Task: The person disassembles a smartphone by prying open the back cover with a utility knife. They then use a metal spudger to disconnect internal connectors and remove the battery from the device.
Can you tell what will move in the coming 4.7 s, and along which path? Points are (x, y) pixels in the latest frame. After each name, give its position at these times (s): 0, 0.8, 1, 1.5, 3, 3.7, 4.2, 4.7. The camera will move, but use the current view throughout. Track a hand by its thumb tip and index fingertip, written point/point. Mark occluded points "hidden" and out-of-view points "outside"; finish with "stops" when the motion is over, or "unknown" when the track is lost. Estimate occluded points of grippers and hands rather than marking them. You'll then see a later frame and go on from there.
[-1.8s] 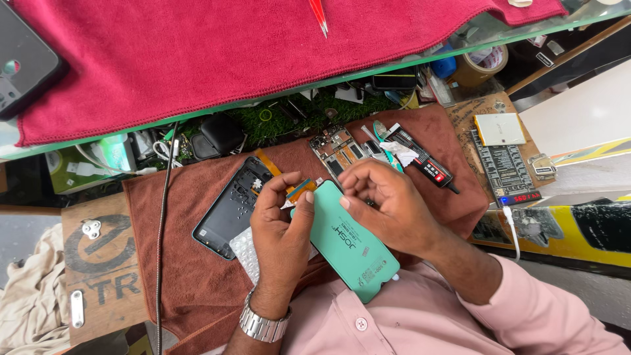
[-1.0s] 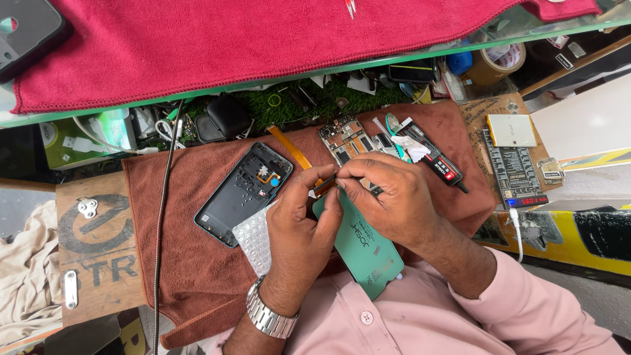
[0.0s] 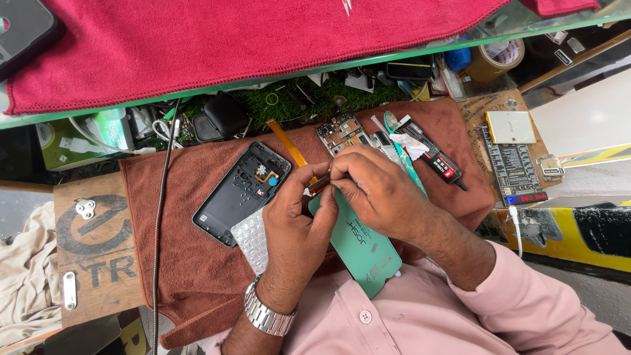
phone display with green backing: (357, 240) (358, 237) (358, 237) (357, 236) (372, 248) (374, 253) (352, 207) (414, 151)
bubble wrap pouch: (252, 239) (252, 239) (252, 239) (252, 239) (252, 239) (252, 239) (252, 239) (252, 209)
left hand: (332, 189)/(326, 167) (333, 194)/(326, 162) (332, 196)/(328, 163) (333, 200)/(326, 159) (349, 218)/(332, 159) (350, 205)/(334, 163) (304, 181)/(278, 152) (350, 247)/(327, 160)
right hand: (336, 184)/(339, 175) (336, 188)/(340, 175) (336, 187)/(342, 175) (352, 203)/(357, 194) (357, 208)/(351, 194) (366, 220)/(358, 207) (397, 217)/(379, 180) (452, 152)/(463, 127)

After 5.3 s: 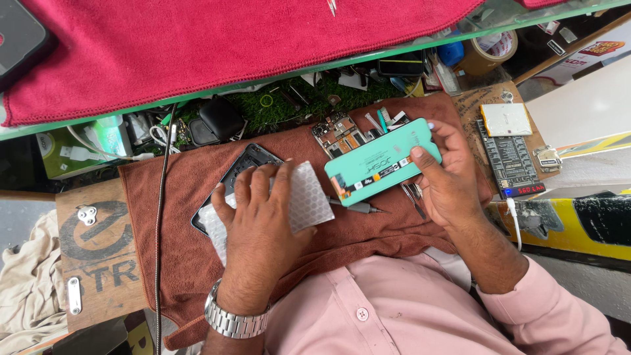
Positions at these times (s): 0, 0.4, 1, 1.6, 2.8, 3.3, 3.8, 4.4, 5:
phone display with green backing: (383, 163) (383, 171) (327, 202) (275, 206) hidden hidden hidden hidden hidden
bubble wrap pouch: (271, 211) (276, 211) (311, 204) (270, 203) (162, 117) stops
phone chassis with exposed circuit board: (340, 138) (340, 138) (340, 138) (340, 138) (340, 138) (340, 144) (298, 201) (329, 188) (324, 185)
silver utility knife: (382, 147) (382, 147) (382, 147) (382, 147) (382, 147) (382, 147) (382, 147) (388, 147) (443, 131)
small silver screwdriver: (359, 207) (359, 207) (359, 207) (359, 207) (359, 207) (359, 207) (342, 202) (360, 170) (360, 170)
left hand: (309, 238)/(288, 158) (310, 236)/(302, 163) (333, 239)/(321, 164) (263, 170)/(256, 160) (152, 136)/(111, 129) (305, 190)/(294, 176) (284, 190)/(278, 160) (301, 221)/(302, 184) (324, 224)/(312, 187)
right hand: (417, 149)/(425, 124) (414, 149)/(415, 125) (362, 196)/(352, 190) (382, 181)/(379, 163) (375, 180)/(379, 172) (337, 174)/(347, 173) (355, 199)/(354, 170) (395, 166)/(401, 154) (457, 151)/(435, 143)

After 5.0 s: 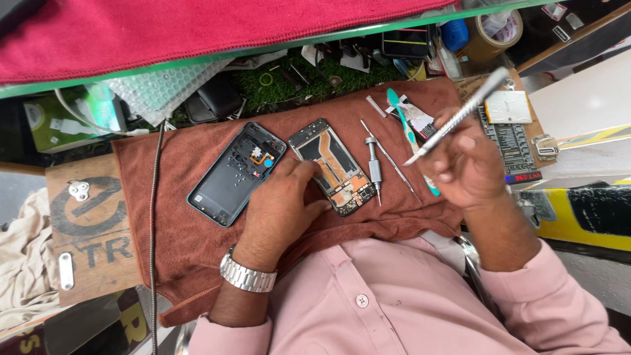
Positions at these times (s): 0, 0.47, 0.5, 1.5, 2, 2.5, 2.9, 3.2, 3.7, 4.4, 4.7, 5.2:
phone chassis with exposed circuit board: (332, 167) (332, 169) (332, 169) (329, 186) (329, 187) (328, 188) (328, 188) (329, 188) (329, 187) (329, 188) (330, 185) (320, 180)
silver utility knife: (457, 116) (382, 165) (381, 166) (375, 200) (372, 192) (370, 193) (367, 195) (365, 197) (368, 199) (371, 203) (376, 199) (366, 195)
left hand: (326, 209)/(316, 171) (329, 190)/(308, 153) (327, 190)/(308, 153) (305, 184)/(312, 166) (319, 181)/(304, 168) (316, 183)/(307, 171) (318, 182)/(307, 172) (318, 183)/(307, 173) (317, 182)/(307, 173) (319, 183)/(308, 173) (314, 181)/(304, 173) (298, 178)/(305, 156)
right hand: (466, 139)/(444, 130) (379, 156)/(358, 152) (378, 158)/(359, 153) (355, 197)/(352, 180) (352, 194)/(348, 178) (351, 194)/(346, 179) (349, 195)/(345, 181) (351, 196)/(345, 183) (353, 197)/(348, 185) (355, 200)/(351, 187) (357, 194)/(354, 182) (347, 194)/(347, 175)

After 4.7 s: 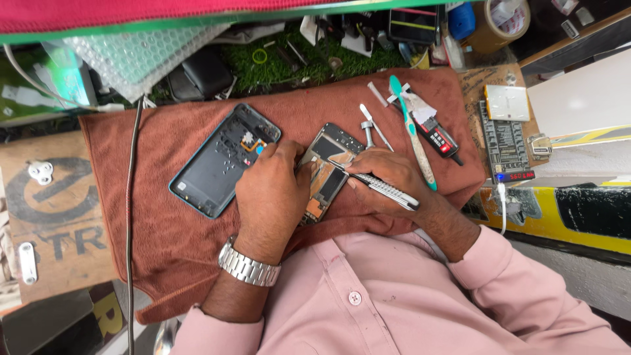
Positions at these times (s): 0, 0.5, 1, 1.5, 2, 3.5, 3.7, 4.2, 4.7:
phone chassis with exposed circuit board: (325, 173) (315, 166) (316, 167) (313, 167) (314, 167) (315, 159) stops
silver utility knife: (379, 187) (367, 184) (363, 185) (358, 183) (354, 183) (356, 184) (356, 184) (350, 188) (352, 189)
left hand: (309, 167)/(299, 158) (292, 163)/(300, 140) (312, 166)/(308, 162) (312, 167)/(291, 163) (310, 166)/(300, 156) (313, 181)/(306, 166) stops
right hand: (353, 182)/(350, 170) (343, 182)/(344, 162) (340, 182)/(340, 161) (333, 182)/(335, 163) (332, 183)/(329, 162) (330, 178)/(333, 159) (332, 179)/(333, 160) (328, 179)/(327, 162) (329, 180)/(332, 163)

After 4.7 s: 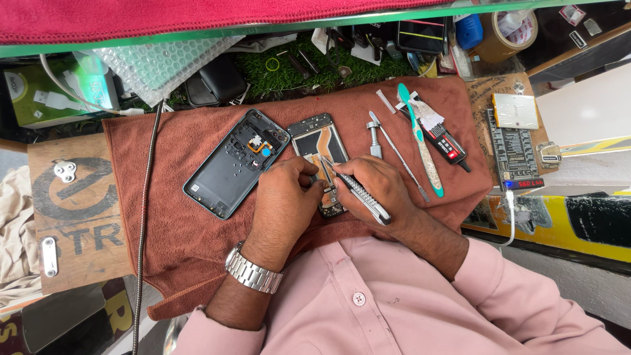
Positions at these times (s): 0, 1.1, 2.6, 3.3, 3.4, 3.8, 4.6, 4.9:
phone chassis with exposed circuit board: (323, 165) (322, 165) (322, 164) (322, 165) (322, 165) (324, 164) (318, 154) (316, 154)
silver utility knife: (360, 194) (365, 184) (366, 184) (362, 185) (363, 185) (369, 211) (356, 184) (355, 182)
left hand: (323, 184)/(314, 171) (318, 175)/(311, 158) (317, 163)/(302, 164) (314, 170)/(310, 154) (314, 168)/(310, 159) (315, 166)/(313, 161) (308, 154)/(305, 149) (308, 154)/(306, 150)
right hand: (337, 184)/(341, 168) (337, 184)/(335, 167) (342, 177)/(341, 160) (338, 181)/(337, 164) (338, 180)/(337, 164) (340, 211)/(341, 189) (336, 180)/(341, 162) (334, 179)/(338, 162)

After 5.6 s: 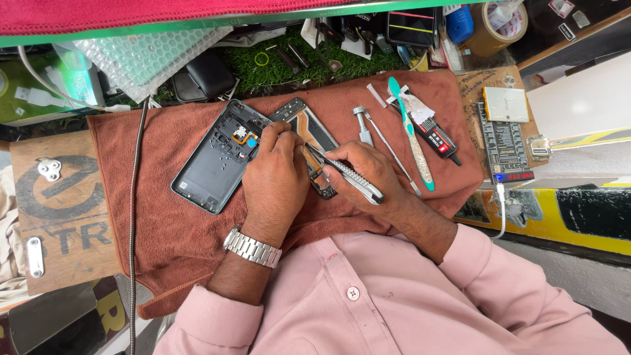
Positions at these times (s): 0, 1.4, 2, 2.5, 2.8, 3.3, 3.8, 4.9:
silver utility knife: (348, 175) (348, 176) (351, 181) (357, 190) (361, 193) (366, 193) (372, 175) (353, 162)
right hand: (328, 172)/(331, 156) (327, 171)/(335, 159) (328, 176)/(337, 165) (335, 183)/(339, 170) (339, 188)/(340, 174) (346, 189)/(342, 175) (344, 168)/(346, 151) (330, 163)/(324, 148)

